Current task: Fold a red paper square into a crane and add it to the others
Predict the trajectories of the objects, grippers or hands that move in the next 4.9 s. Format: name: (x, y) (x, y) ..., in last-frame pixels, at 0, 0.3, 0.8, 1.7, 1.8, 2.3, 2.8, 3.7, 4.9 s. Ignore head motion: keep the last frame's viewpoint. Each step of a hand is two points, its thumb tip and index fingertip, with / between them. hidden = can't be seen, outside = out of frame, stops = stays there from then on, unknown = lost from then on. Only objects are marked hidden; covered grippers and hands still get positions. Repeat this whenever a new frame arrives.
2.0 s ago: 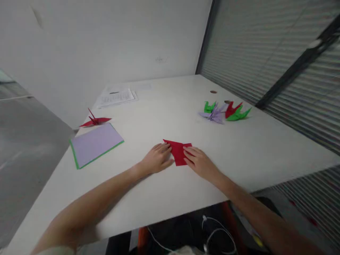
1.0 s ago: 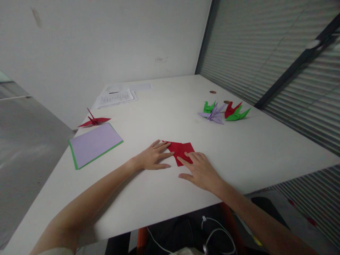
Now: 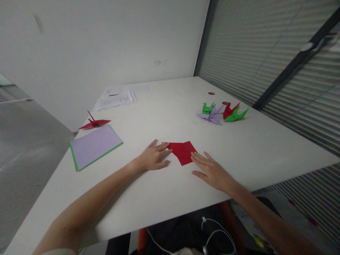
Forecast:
partly folded red paper: (183, 152) (182, 152) (166, 160) (167, 157) (167, 156) (169, 152) (167, 153) (168, 150) (171, 143)
left hand: (168, 163)/(173, 151) (173, 164)/(177, 150) (167, 157)/(175, 148) (167, 156)/(170, 141) (167, 155)/(169, 142) (164, 149)/(162, 133) (158, 148)/(165, 150) (168, 162)/(172, 149) (165, 157)/(167, 154)
right hand: (192, 173)/(188, 157) (191, 177)/(186, 158) (177, 180)/(171, 160) (170, 148)/(172, 146) (169, 149)/(171, 146) (173, 146)/(172, 136) (174, 147)/(170, 148) (171, 159)/(168, 153) (175, 146)/(175, 147)

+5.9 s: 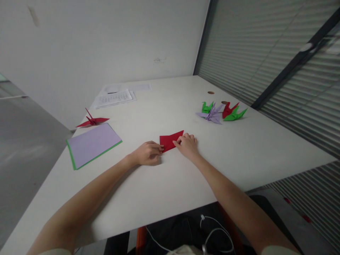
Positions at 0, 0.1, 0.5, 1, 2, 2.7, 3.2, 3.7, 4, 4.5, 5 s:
left hand: (158, 158)/(161, 158) (158, 157)/(161, 158) (159, 157)/(160, 158) (159, 152)/(160, 156) (165, 149)/(162, 151) (164, 147)/(159, 152) (164, 150)/(161, 152) (164, 146)/(158, 151) (165, 151)/(160, 152) (165, 153)/(171, 152) (165, 159)/(173, 150)

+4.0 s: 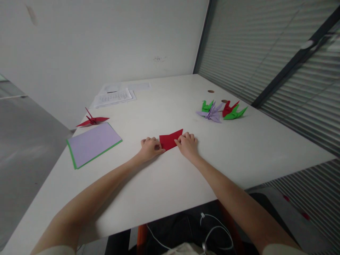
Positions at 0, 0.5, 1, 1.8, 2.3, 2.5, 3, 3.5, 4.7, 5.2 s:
partly folded red paper: (170, 140) (170, 139) (171, 140) (172, 139) (177, 149) (176, 150) (176, 151) (176, 152) (172, 156) (172, 155)
left hand: (165, 150)/(160, 151) (165, 152)/(171, 151) (165, 158)/(174, 148) (165, 158)/(174, 150) (171, 162)/(171, 151) (172, 163)/(173, 151) (171, 161)/(174, 152) (171, 162)/(173, 147) (163, 151)/(168, 143) (164, 151)/(167, 143)
right hand: (176, 140)/(179, 142) (176, 140)/(179, 142) (176, 140)/(179, 142) (177, 141)/(184, 140) (179, 138)/(177, 136) (177, 140)/(178, 138) (177, 142)/(179, 138) (176, 142)/(173, 143) (170, 149)/(164, 148) (171, 150)/(165, 151)

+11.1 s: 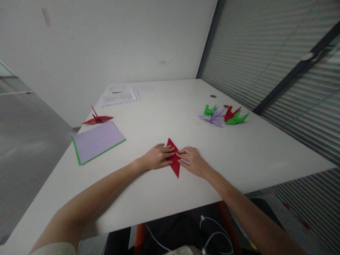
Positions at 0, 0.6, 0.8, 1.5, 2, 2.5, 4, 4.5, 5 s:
partly folded red paper: (174, 157) (171, 160) (171, 160) (172, 150) (174, 157) stops
left hand: (172, 163)/(177, 155) (173, 166)/(172, 160) (172, 166)/(172, 160) (171, 158)/(170, 156) (174, 162)/(176, 162) (170, 156)/(172, 153) (170, 154)/(172, 154) (168, 158)/(173, 157) (167, 161)/(169, 160)
right hand: (179, 161)/(175, 157) (179, 161)/(173, 157) (179, 161)/(173, 157) (177, 168)/(171, 161) (179, 154)/(176, 149) (178, 157)/(176, 150) (177, 155)/(179, 157) (177, 157)/(177, 160) (175, 168)/(175, 159)

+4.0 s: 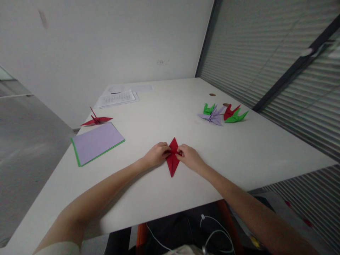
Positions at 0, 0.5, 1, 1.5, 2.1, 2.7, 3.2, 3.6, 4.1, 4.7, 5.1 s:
partly folded red paper: (173, 157) (172, 158) (172, 158) (172, 157) (169, 150) (170, 151) (169, 152) (169, 152) (168, 151) stops
left hand: (170, 153)/(171, 154) (168, 157)/(172, 156) (167, 161)/(168, 160) (167, 161)/(167, 157) (166, 156)/(167, 147) (164, 156)/(168, 153) (164, 156)/(169, 154) (166, 157)/(167, 154) (166, 154)/(169, 143) (166, 154)/(169, 148) (159, 151)/(166, 151)
right hand: (177, 155)/(178, 156) (177, 157)/(177, 160) (174, 168)/(175, 158) (174, 167)/(174, 158) (166, 166)/(168, 154) (165, 170)/(168, 154) (169, 164)/(170, 153) (173, 162)/(172, 152) (170, 149)/(169, 150) (170, 151)/(170, 150) (174, 153)/(171, 153)

